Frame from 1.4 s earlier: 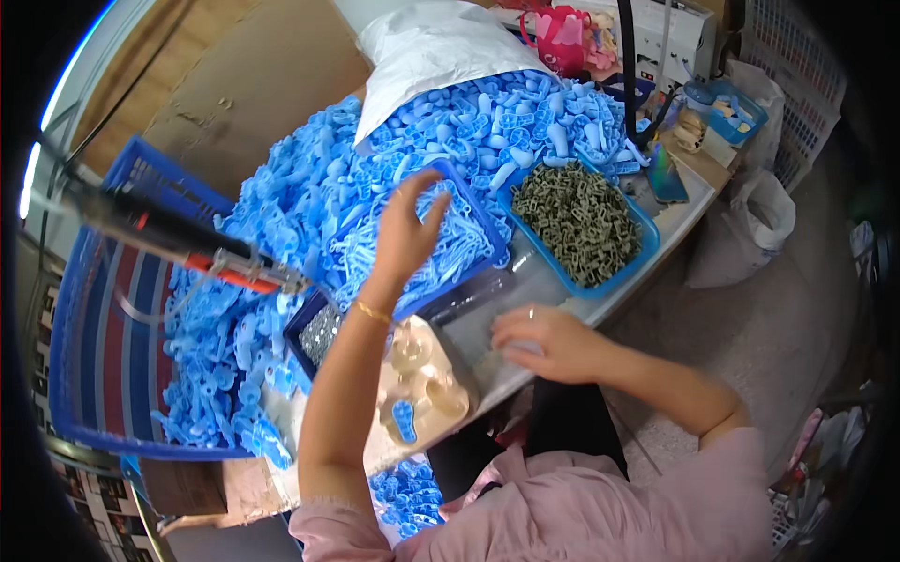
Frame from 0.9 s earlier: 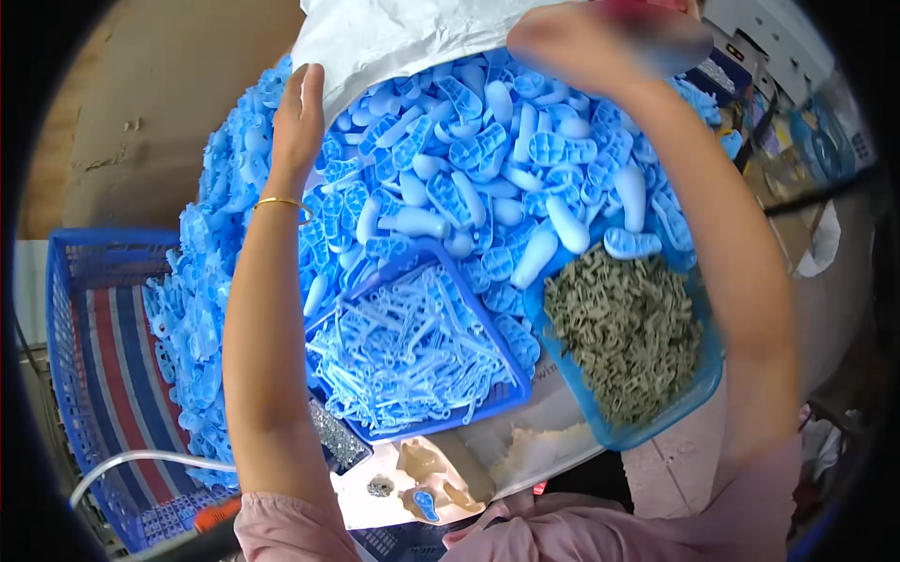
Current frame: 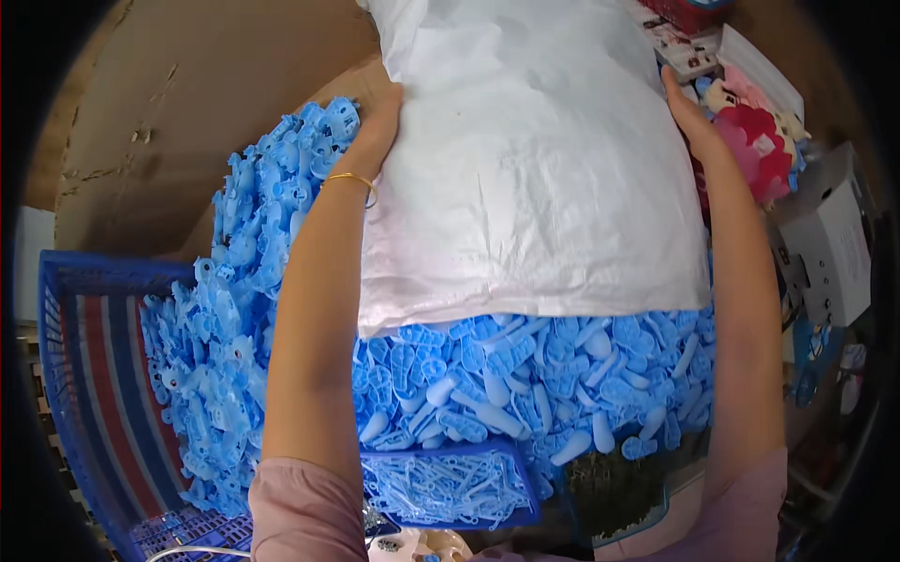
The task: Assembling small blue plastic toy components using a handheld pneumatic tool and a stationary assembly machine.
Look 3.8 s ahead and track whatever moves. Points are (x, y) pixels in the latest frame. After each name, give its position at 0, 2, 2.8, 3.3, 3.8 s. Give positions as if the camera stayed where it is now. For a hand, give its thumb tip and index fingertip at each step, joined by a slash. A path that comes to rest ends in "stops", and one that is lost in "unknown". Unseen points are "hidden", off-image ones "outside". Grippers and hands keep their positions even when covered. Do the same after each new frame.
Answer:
white woven sack with blue print: (527, 162) (503, 172) (477, 157) (485, 118) (492, 110)
left hand: (400, 82)/(411, 102) (360, 75)/(394, 94) (446, 324)/(428, 313) (504, 183)/(484, 138) (451, 134)/(411, 97)
right hand: (659, 61)/(651, 85) (591, 20)/(576, 43) (588, 288)/(598, 270) (498, 160)/(511, 107) (509, 96)/(523, 57)

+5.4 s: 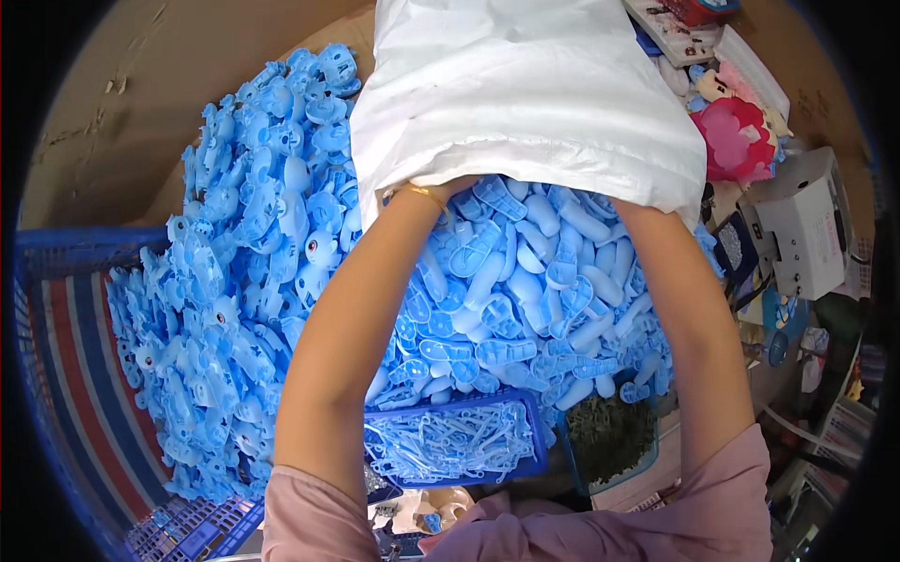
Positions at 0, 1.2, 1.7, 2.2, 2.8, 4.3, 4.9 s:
white woven sack with blue print: (520, 96) (509, 113) (518, 53) (530, 69) (516, 94) (566, 11) (487, 17)
left hand: (476, 154)/(471, 129) (396, 145)/(381, 148) (323, 55)/(327, 70) (295, 136)/(351, 111) (364, 97)/(412, 90) (173, 13)/outside (361, 18)/outside

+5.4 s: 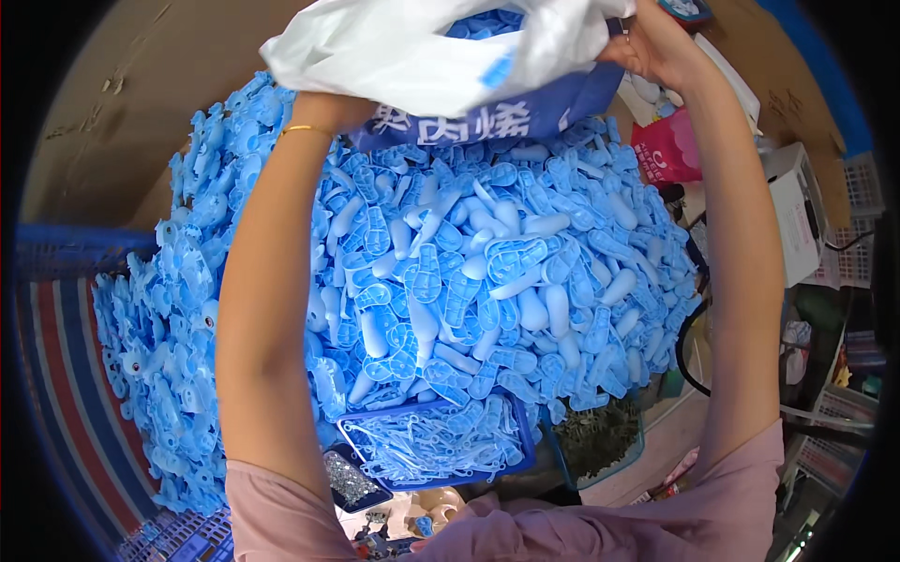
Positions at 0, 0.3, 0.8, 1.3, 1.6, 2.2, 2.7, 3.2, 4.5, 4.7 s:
white woven sack with blue print: (464, 70) (423, 61) (441, 85) (449, 74) (467, 79) (493, 133) (488, 137) (457, 190) outside outside
left hand: (380, 78)/(385, 43) (449, 97)/(441, 49) (393, 50)/(381, 21) (385, 105)/(369, 79) (359, 148)/(367, 130) (380, 182)/(388, 154) (418, 155)/(435, 158) (468, 161)/(485, 152) (523, 324)/(516, 263) (502, 382)/(491, 327)
right hand: outside outside (521, 53)/(508, 20) (600, 145)/(598, 135) (563, 143)/(572, 118) (591, 221)/(585, 195) (649, 159)/(625, 138) (650, 257)/(636, 221) (617, 372)/(609, 328) (620, 296)/(605, 262)

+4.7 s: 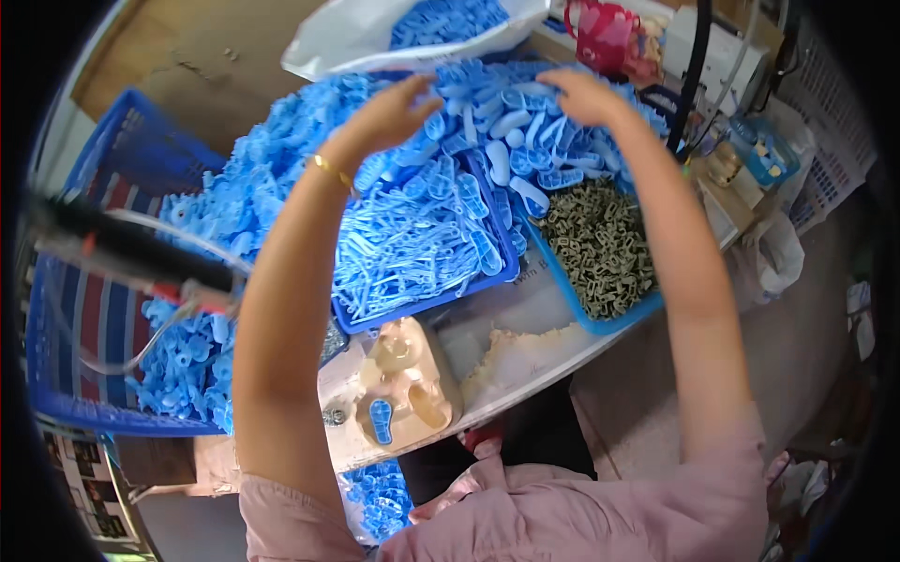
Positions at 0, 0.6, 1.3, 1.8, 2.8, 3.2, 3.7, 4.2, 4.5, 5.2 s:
small blue toy leg piece: hidden hidden (435, 352) (434, 401) (436, 408) stops
blue toy animal body shell: hidden (239, 430) (239, 430) (239, 430) (239, 430) (239, 430) (239, 430) (239, 430) (239, 430) (232, 449)
left hand: (434, 102)/(428, 82) (329, 405)/(336, 392) (413, 450)/(410, 440) (366, 427)/(358, 416) (210, 314)/(195, 295) (218, 364)/(199, 336) (230, 260)/(216, 209) (218, 294)/(226, 248) (228, 337)/(222, 295) (264, 464)/(255, 467)
right hand: (555, 94)/(530, 75) (520, 96)/(513, 77) (440, 340)/(429, 318) (433, 395)/(418, 376) (433, 357)/(432, 352) (416, 364)/(414, 358) (418, 373)/(418, 366) (415, 381)/(414, 375) (396, 403)/(392, 396) (408, 411)/(400, 406)

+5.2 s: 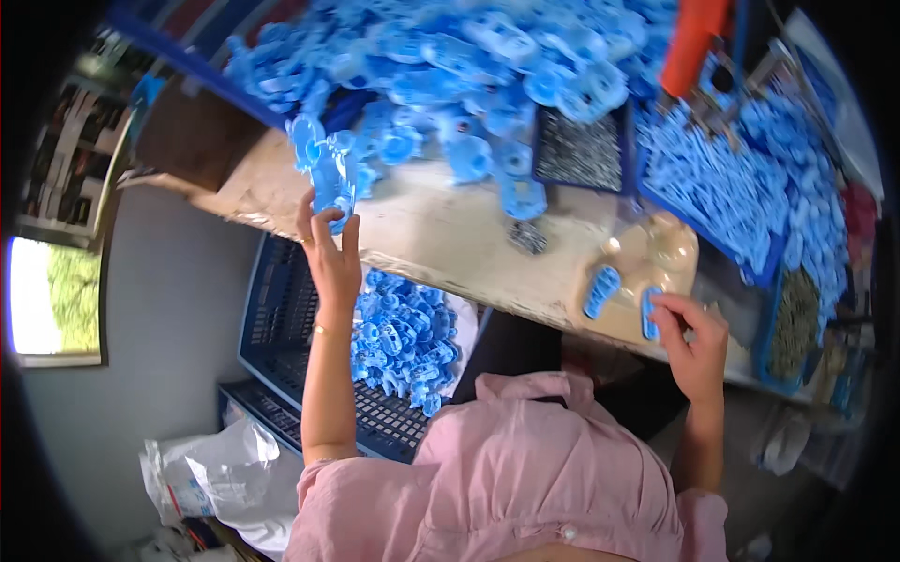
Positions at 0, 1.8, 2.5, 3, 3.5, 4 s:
blue toy animal body shell: (335, 180) (653, 277) stops
thin blue link rod: hidden hidden (714, 318) (717, 309) (696, 318) (689, 322)
small olive plastic clip: hidden hidden hidden (799, 321) (723, 317) (714, 319)
left hand: (361, 224)/(346, 220) (624, 291)/(640, 258) (679, 313)/(690, 305) (688, 304)/(684, 303) (687, 316)/(679, 306) (680, 321)/(674, 309)
right hand: (660, 310)/(655, 299) (762, 185)/(763, 176) (789, 322)/(791, 320) (793, 315)/(789, 312) (707, 314)/(700, 306) (698, 315)/(692, 311)

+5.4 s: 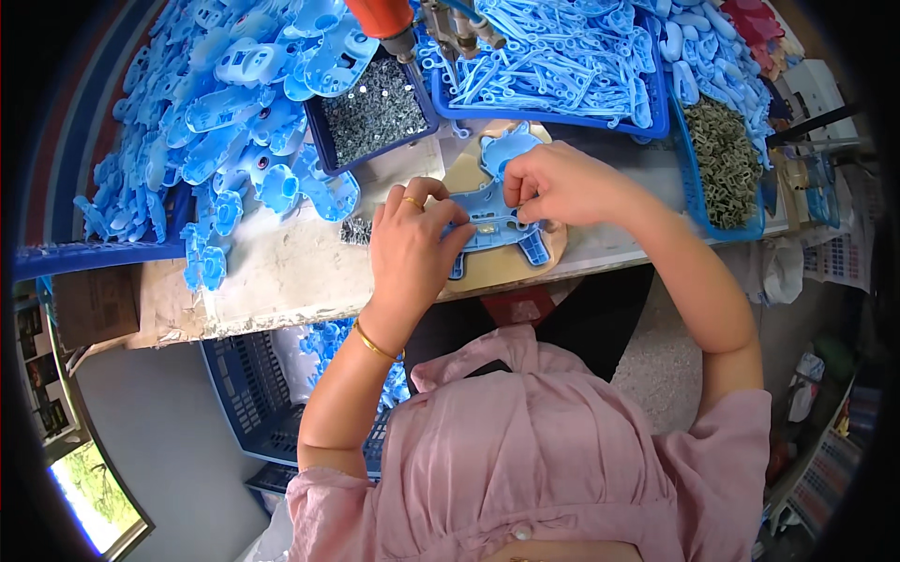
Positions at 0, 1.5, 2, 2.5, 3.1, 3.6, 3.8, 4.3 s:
orange pneumatic screwdriver: (382, 17) outside (497, 20) (526, 27) (465, 75) (469, 79) (470, 78) (455, 71)
left hand: (465, 232)/(456, 222) (377, 132)/(362, 135) (481, 210)/(470, 194) (478, 213)/(483, 204) (480, 247)/(439, 176) stops
right hand: (524, 219)/(518, 205) (371, 45)/outside (361, 112)/(366, 63) (371, 116)/(377, 79) (382, 161)/(381, 128) (382, 159)/(383, 132) (387, 160)/(391, 139) (376, 158)/(383, 135)

